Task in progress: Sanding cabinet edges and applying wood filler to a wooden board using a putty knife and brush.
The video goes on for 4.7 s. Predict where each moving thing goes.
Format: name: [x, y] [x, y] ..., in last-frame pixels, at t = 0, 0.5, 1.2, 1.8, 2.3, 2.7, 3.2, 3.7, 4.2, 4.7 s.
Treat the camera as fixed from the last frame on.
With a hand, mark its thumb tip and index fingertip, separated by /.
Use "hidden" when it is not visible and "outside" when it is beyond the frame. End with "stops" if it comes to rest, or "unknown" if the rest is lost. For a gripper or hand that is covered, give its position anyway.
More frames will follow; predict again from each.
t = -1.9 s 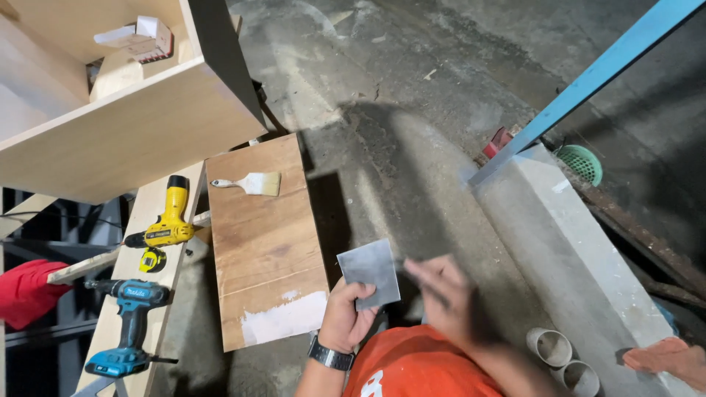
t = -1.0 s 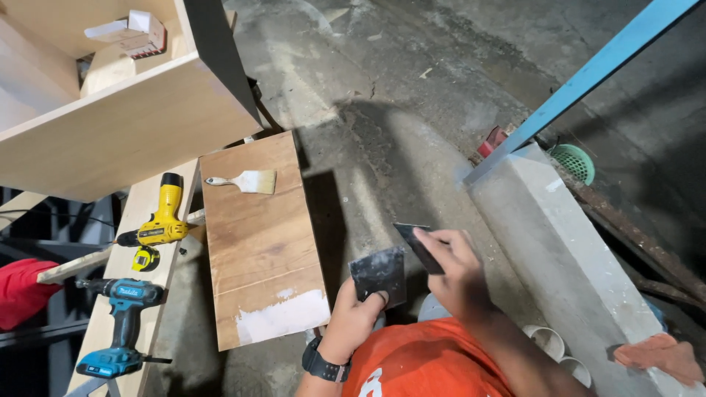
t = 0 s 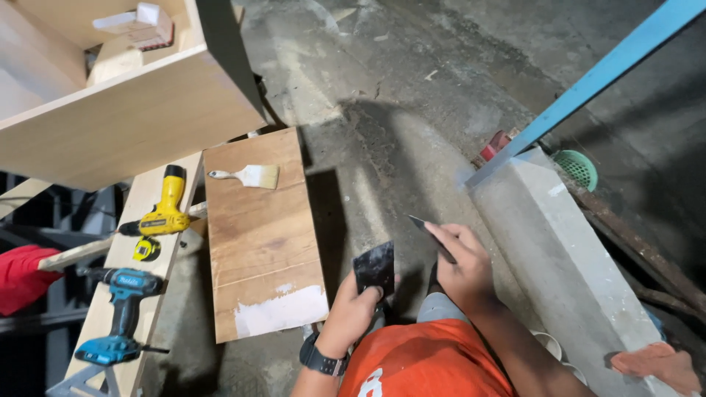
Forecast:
metal putty scraper blade: [375, 270] [378, 272] [363, 264] [363, 261] [377, 256] [352, 245] [359, 254] [380, 265] [380, 284] [393, 267]
metal putty scraper blade: [431, 237] [413, 248] [403, 256] [444, 246] [390, 279] [397, 278] [415, 243] [430, 214] [428, 235] [434, 227]
left hand: [377, 291]/[390, 271] [386, 294]/[391, 291] [380, 284]/[341, 244] [362, 268]/[351, 239] [379, 275]/[388, 279] [340, 269]/[354, 240] [345, 271]/[366, 251] [372, 276]/[385, 261] [380, 286]/[397, 275] [388, 275]/[397, 265]
right hand: [444, 242]/[428, 227] [438, 262]/[410, 234] [398, 272]/[391, 251] [442, 246]/[429, 226] [410, 289]/[377, 258] [412, 285]/[378, 261] [412, 249]/[389, 239] [433, 224]/[433, 218] [430, 241]/[430, 231] [437, 236]/[439, 232]

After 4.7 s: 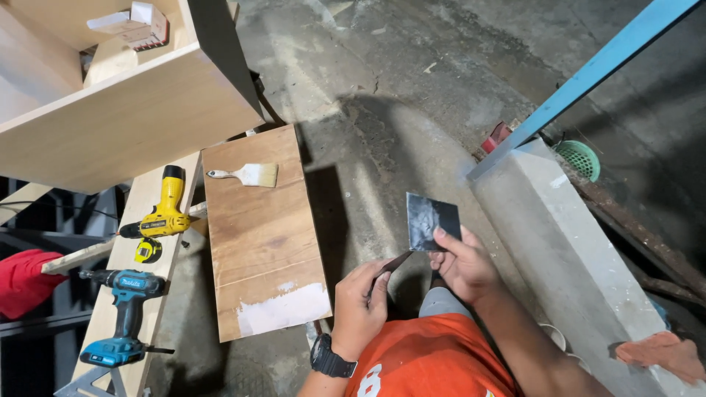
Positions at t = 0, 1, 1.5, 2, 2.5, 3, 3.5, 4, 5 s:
metal putty scraper blade: [392, 265] [367, 251] [377, 253] [362, 243] [368, 252] [372, 269] [361, 289] [360, 243] [380, 289]
metal putty scraper blade: [432, 223] [423, 276] [422, 262] [422, 249] [431, 224] [419, 256] [402, 255] [404, 247] [405, 228]
left hand: [386, 273]/[396, 263] [359, 264]/[372, 249] [356, 274]/[380, 252] [345, 265]/[362, 244] [357, 269]/[370, 251] [367, 270]/[370, 260] [368, 276]/[374, 273] [358, 249]/[364, 243] [371, 292]/[373, 276]
right hand: [436, 231]/[438, 228] [428, 283]/[425, 276] [441, 239]/[416, 225] [428, 259]/[429, 252] [439, 224]/[435, 216] [431, 245]/[429, 242] [418, 246]/[415, 243] [417, 247]/[417, 242] [426, 231]/[428, 231]

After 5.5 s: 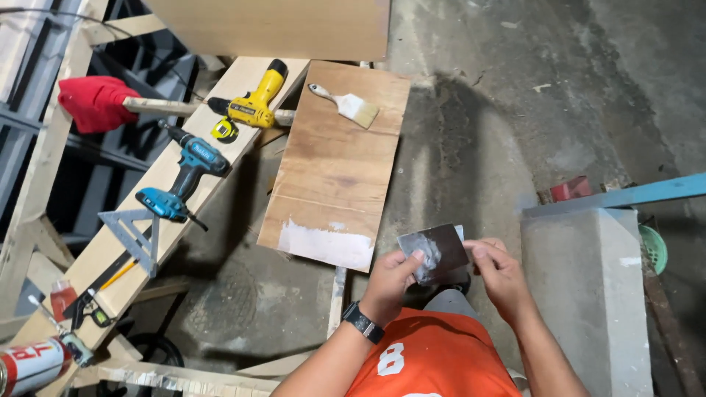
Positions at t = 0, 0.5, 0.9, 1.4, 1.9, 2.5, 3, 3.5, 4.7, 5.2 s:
metal putty scraper blade: [455, 234] [295, 250] [279, 301] [291, 303] [303, 306] [306, 302] [302, 307] [301, 313] [312, 310] [324, 318]
metal putty scraper blade: [432, 253] [262, 246] [247, 304] [257, 307] [269, 310] [274, 306] [268, 312] [268, 322] [299, 300] [337, 209]
left hand: [429, 245]/[431, 256] [260, 250]/[264, 240] [243, 315]/[250, 305] [253, 321]/[262, 329] [263, 321]/[271, 307] [267, 320]/[274, 307] [260, 324]/[267, 311] [263, 337]/[270, 326] [295, 305]/[306, 315] [294, 297]/[314, 310]
right hand: [476, 247]/[463, 242] [389, 265]/[385, 244] [350, 278]/[348, 243] [369, 261]/[359, 233] [365, 283]/[347, 258] [373, 260]/[354, 240] [351, 224]/[349, 192] [303, 227]/[305, 196] [315, 288]/[308, 269] [349, 208]/[347, 203]

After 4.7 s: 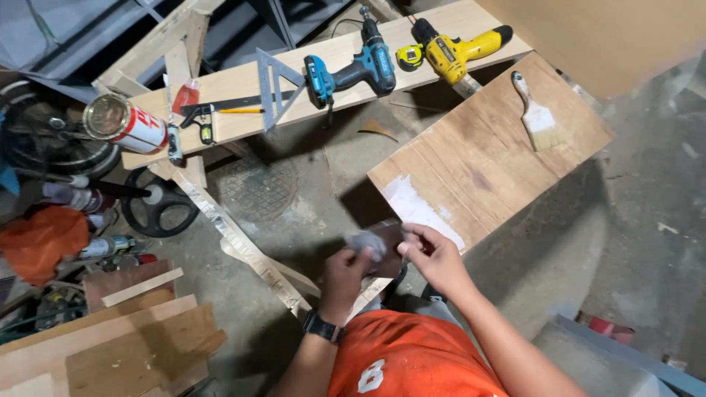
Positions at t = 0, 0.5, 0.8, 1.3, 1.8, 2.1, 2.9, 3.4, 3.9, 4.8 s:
metal putty scraper blade: [381, 262] [374, 274] [389, 246] [411, 244] [411, 242] [407, 249] [356, 265] [357, 294] [332, 289] [412, 271]
metal putty scraper blade: [377, 247] [471, 200] [418, 188] [415, 190] [406, 188] [397, 193] [394, 201] [381, 229] [410, 187] [480, 246]
left hand: [371, 248]/[372, 262] [363, 239]/[367, 260] [379, 215]/[380, 212] [404, 215]/[401, 213] [404, 216]/[402, 213] [408, 223]/[399, 210] [363, 231]/[349, 207] [372, 265]/[374, 268] [334, 256]/[333, 249] [428, 247]/[417, 246]
right hand: [400, 248]/[403, 228] [484, 208]/[486, 202] [434, 207]/[413, 189] [412, 213]/[399, 193] [408, 212]/[393, 192] [406, 218]/[383, 201] [404, 196]/[396, 191] [390, 224]/[389, 222] [411, 193]/[391, 182] [487, 248]/[487, 229]

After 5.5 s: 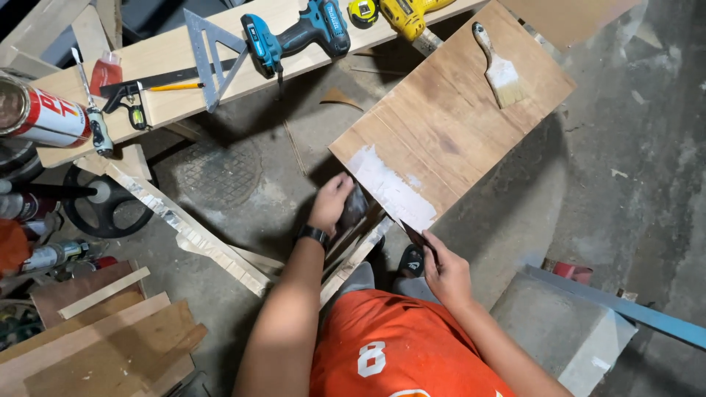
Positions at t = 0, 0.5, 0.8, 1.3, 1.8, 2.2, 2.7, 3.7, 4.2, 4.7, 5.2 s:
metal putty scraper blade: [353, 206] [356, 200] [356, 200] [358, 197] [357, 197] [357, 196] [357, 197] [359, 194] [361, 193] [362, 195] [360, 199]
metal putty scraper blade: [418, 239] [431, 249] [432, 251] [427, 250] [429, 254] [413, 242] [403, 232] [394, 221] [403, 225] [388, 220] [377, 215]
right hand: [429, 252]/[426, 237] [440, 262]/[433, 247] [442, 262]/[434, 247] [429, 255]/[423, 241] [433, 262]/[426, 248] [416, 249]/[413, 234] [412, 253]/[409, 236] [402, 235]/[396, 221] [410, 243]/[407, 226] [396, 229]/[394, 214] [384, 218]/[379, 200]

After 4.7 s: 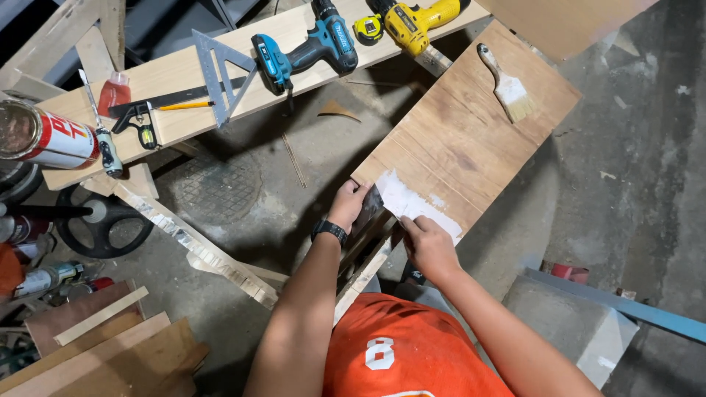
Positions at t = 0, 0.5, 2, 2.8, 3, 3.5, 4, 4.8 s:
metal putty scraper blade: [371, 205] [369, 209] [385, 243] [393, 258] [390, 255] [377, 252] [433, 315] [471, 310]
metal putty scraper blade: [399, 228] [388, 224] [479, 260] [481, 267] [484, 271] [494, 277] [492, 277] [531, 250]
left hand: [370, 181]/[367, 184] [370, 182]/[368, 186] [390, 222]/[388, 216] [411, 232]/[391, 225] [401, 226]/[391, 222] [382, 223]/[380, 229] [460, 277]/[446, 258] [483, 276]/[481, 276]
right hand: [407, 237]/[405, 223] [395, 227]/[390, 210] [488, 258]/[486, 260] [485, 265]/[485, 270] [487, 268]/[488, 273] [496, 274]/[494, 276] [494, 272]/[492, 271] [542, 244]/[529, 245]

